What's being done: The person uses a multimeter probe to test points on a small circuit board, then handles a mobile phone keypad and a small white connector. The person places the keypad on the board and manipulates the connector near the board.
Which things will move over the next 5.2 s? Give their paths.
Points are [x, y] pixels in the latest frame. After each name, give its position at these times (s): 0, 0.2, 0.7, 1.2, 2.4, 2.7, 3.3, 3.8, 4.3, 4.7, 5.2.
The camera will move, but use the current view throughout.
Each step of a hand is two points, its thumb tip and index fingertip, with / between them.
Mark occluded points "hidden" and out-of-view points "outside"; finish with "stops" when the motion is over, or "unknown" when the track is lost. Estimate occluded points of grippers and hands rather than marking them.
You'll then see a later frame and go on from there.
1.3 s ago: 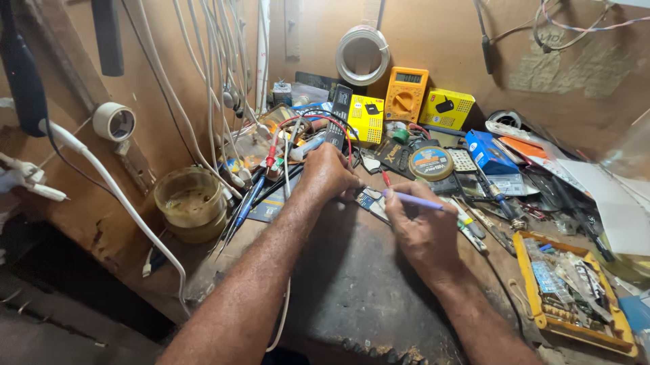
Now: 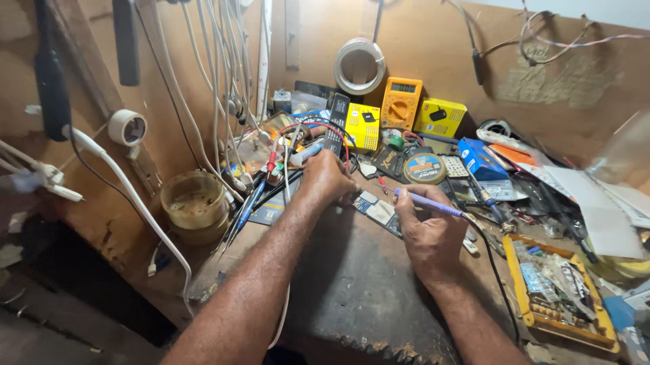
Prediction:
purple-handled soldering iron: [430, 203] [437, 205] [490, 226] outside outside outside outside hidden hidden hidden hidden
small phone circuit board with screen: [379, 212] [378, 213] [396, 220] [396, 220] [396, 220] [396, 220] [396, 220] [400, 223] [394, 221] [392, 206] [419, 214]
left hand: [355, 187]/[346, 186] [352, 187]/[347, 181] [389, 167]/[388, 162] [619, 275]/[640, 212] outside/[622, 235] [618, 277]/[606, 229] [385, 212]/[396, 195] [383, 231]/[383, 202] [375, 232]/[372, 210] [388, 212]/[381, 211] [401, 184]/[407, 206]
right hand: [401, 193]/[403, 191] [407, 192]/[413, 189] [448, 199]/[458, 196] outside outside outside [444, 225]/[443, 232] [435, 212]/[441, 213] [439, 212]/[444, 213] [432, 209]/[433, 209] [430, 213]/[425, 201]

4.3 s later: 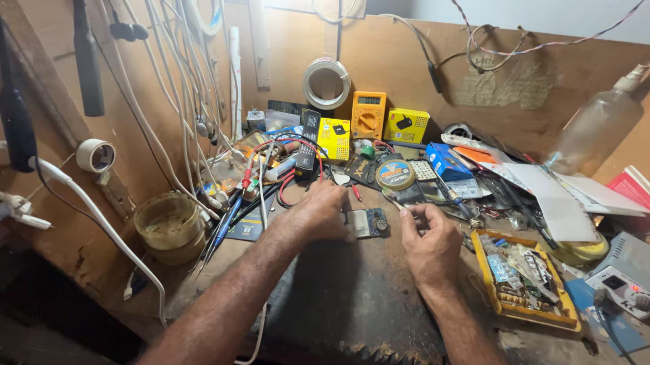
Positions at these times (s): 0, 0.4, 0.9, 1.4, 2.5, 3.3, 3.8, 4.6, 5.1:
small phone circuit board with screen: [362, 223] [357, 209] [381, 214] [384, 215] [343, 194] [340, 196] [348, 209] [354, 207] [359, 207]
left hand: [348, 236]/[344, 215] [357, 215]/[352, 216] [365, 188]/[374, 208] [361, 196]/[380, 186] [337, 181]/[350, 185] [338, 182]/[350, 185] [339, 182]/[352, 183] stops
right hand: [404, 211]/[409, 211] [397, 209]/[399, 209] [395, 213]/[391, 202] [394, 210]/[392, 202] [358, 208]/[356, 201] [355, 212]/[360, 213] [363, 202]/[366, 203] [375, 190]/[378, 187] [381, 184]/[384, 178]

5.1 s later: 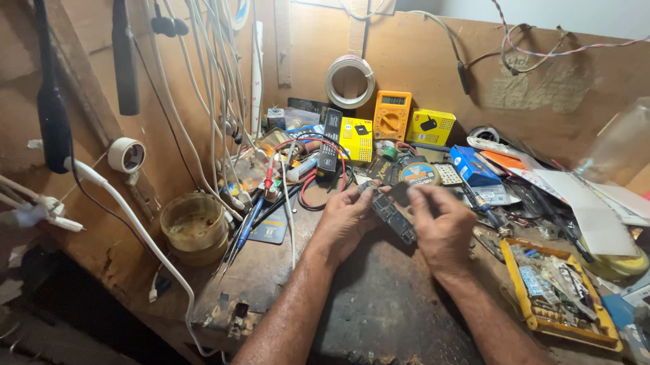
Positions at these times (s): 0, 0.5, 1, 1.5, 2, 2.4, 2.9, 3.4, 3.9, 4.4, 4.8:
small phone circuit board with screen: [391, 215] [400, 215] [396, 213] [381, 202] [380, 202] [376, 198] [374, 197] [373, 197] [374, 198] [371, 194] [387, 208]
right hand: [413, 191]/[416, 185] [447, 196]/[448, 193] [441, 193]/[440, 192] [395, 212]/[395, 203] [391, 205]/[392, 198] [383, 214]/[383, 205] [381, 214]/[381, 201] [380, 217]/[378, 202] [383, 216]/[379, 202] [386, 217]/[376, 198] [407, 196]/[412, 188]

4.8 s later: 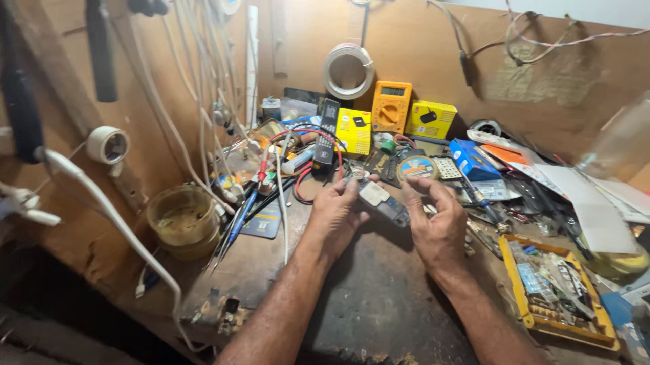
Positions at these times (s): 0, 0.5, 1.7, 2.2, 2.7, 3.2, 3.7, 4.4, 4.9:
small phone circuit board with screen: [382, 201] [381, 206] [371, 190] [371, 200] [366, 202] [367, 206] [376, 215] [390, 206] [390, 206]
left hand: [354, 178]/[371, 179] [363, 180]/[374, 176] [352, 171]/[368, 170] [338, 177]/[356, 167] [349, 184]/[355, 169] [347, 190]/[350, 171] [354, 197]/[340, 174] [446, 167]/[455, 152] [446, 174]/[447, 166]
right hand: [403, 188]/[408, 179] [388, 194]/[389, 197] [385, 204]/[388, 192] [368, 217]/[382, 188] [366, 224]/[380, 188] [373, 213]/[393, 187] [441, 184]/[446, 185] [494, 190]/[502, 177] [483, 184]/[493, 180]

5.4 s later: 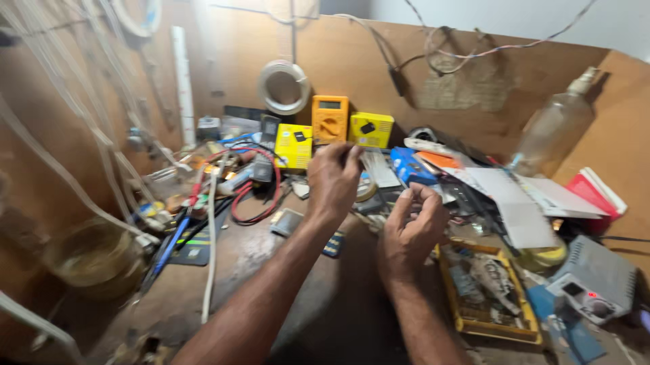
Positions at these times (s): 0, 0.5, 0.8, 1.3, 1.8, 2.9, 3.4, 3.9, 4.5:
small phone circuit board with screen: [295, 227] [295, 227] [300, 249] [308, 247] [312, 251] [295, 236] [292, 238] [287, 238] [283, 232]
white keypad dome sheet: [380, 169] [334, 243] [326, 243] [327, 247] [327, 231] [332, 217] [332, 217] [332, 225] [322, 236]
left hand: [357, 146]/[357, 151] [305, 211]/[307, 212] [297, 231]/[300, 221] [302, 239]/[304, 231] [315, 228]/[314, 223] [284, 231]/[280, 205] [284, 233]/[284, 208] [281, 231]/[278, 213] [280, 236]/[274, 211]
right hand: [406, 192]/[412, 189] [381, 201]/[384, 203] [333, 238]/[344, 224] [332, 241]/[345, 230] [334, 228]/[333, 219] [338, 222]/[341, 219] [337, 224]/[338, 217] [343, 217]/[343, 214] [333, 224]/[335, 226]

